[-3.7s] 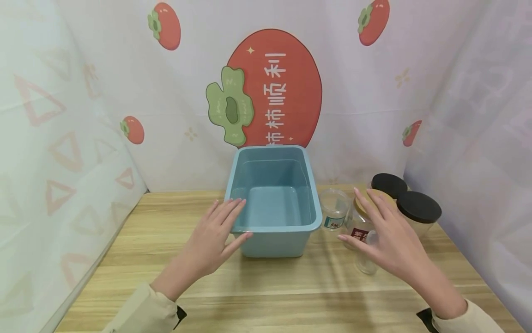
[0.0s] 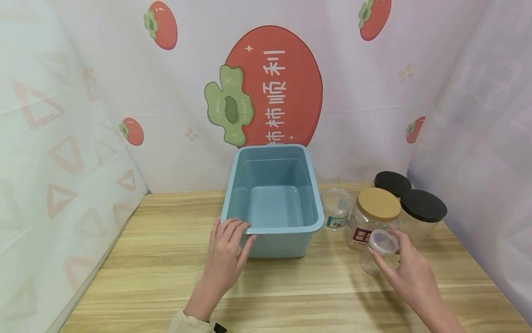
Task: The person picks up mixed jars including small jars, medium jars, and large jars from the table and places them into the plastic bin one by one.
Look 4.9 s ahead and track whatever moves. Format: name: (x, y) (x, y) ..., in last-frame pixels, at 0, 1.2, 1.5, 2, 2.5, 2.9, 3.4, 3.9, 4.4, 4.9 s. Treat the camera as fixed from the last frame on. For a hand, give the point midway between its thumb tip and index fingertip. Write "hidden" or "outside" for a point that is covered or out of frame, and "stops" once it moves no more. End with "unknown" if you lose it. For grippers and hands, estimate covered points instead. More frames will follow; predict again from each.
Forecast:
small clear jar with translucent lid: (377, 253) (369, 248) (365, 244) (360, 234) (353, 225) (350, 220) (347, 211) (344, 203) (342, 194) (339, 187)
right hand: (383, 244) (372, 237) (367, 234) (362, 223) (352, 215) (348, 208) (347, 200) (343, 192) (341, 181) (338, 172)

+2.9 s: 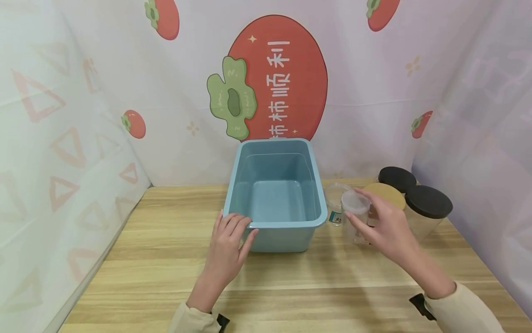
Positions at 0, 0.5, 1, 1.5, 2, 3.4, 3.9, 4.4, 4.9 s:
small clear jar with translucent lid: (354, 216) (352, 207) (349, 200) (348, 191) (344, 183) (323, 169) (314, 168) (305, 168) (298, 169)
right hand: (352, 205) (351, 196) (348, 188) (346, 177) (343, 168) (318, 152) (307, 150) (297, 150) (289, 153)

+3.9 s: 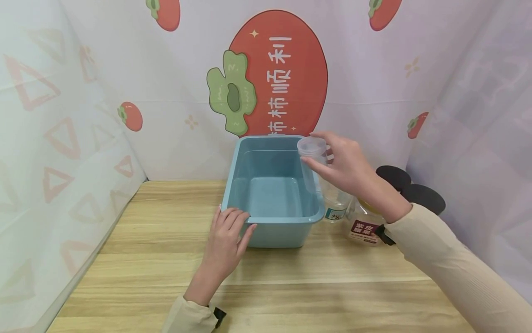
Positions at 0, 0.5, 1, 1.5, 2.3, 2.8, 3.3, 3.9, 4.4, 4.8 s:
small clear jar with translucent lid: (314, 166) (305, 165) (298, 166) (294, 168) (294, 208) stops
right hand: (307, 147) (298, 147) (289, 150) (283, 154) (296, 148) (314, 153) (326, 166) (336, 173) (339, 182) (343, 188)

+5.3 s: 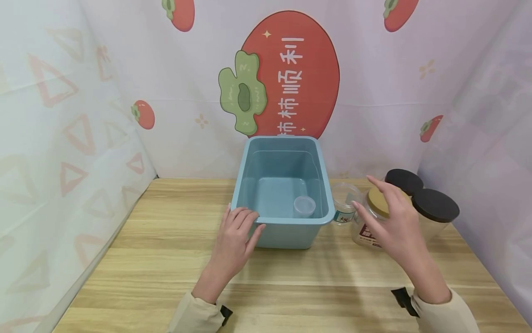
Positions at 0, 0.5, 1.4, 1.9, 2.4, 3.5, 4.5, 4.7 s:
right hand: (364, 193) (376, 192) (397, 190) (410, 191) (424, 192) (433, 194) (436, 197) (436, 197)

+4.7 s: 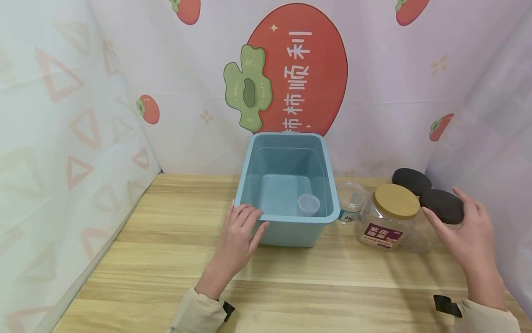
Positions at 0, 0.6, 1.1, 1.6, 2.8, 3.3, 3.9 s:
large clear jar with black lid: (432, 223) (432, 223) (432, 223) (433, 221) (434, 223) (443, 225) (450, 223)
right hand: (446, 199) (448, 198) (447, 200) (445, 200) (447, 201) (457, 202) (462, 199)

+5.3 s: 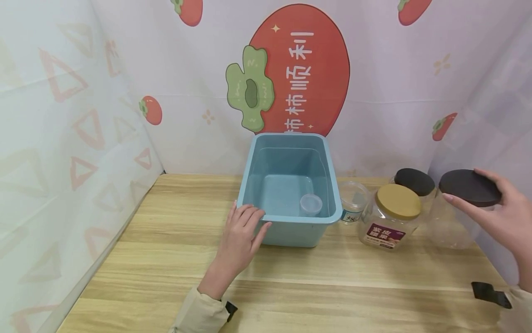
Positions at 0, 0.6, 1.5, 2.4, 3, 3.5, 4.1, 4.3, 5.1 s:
large clear jar with black lid: (459, 209) (464, 200) (467, 181) (459, 169) (446, 161) (428, 157) (415, 153) (412, 153) (403, 150)
right hand: (470, 181) (474, 170) (470, 149) (456, 137) (441, 132) (423, 127) (406, 125) (403, 125) (389, 121)

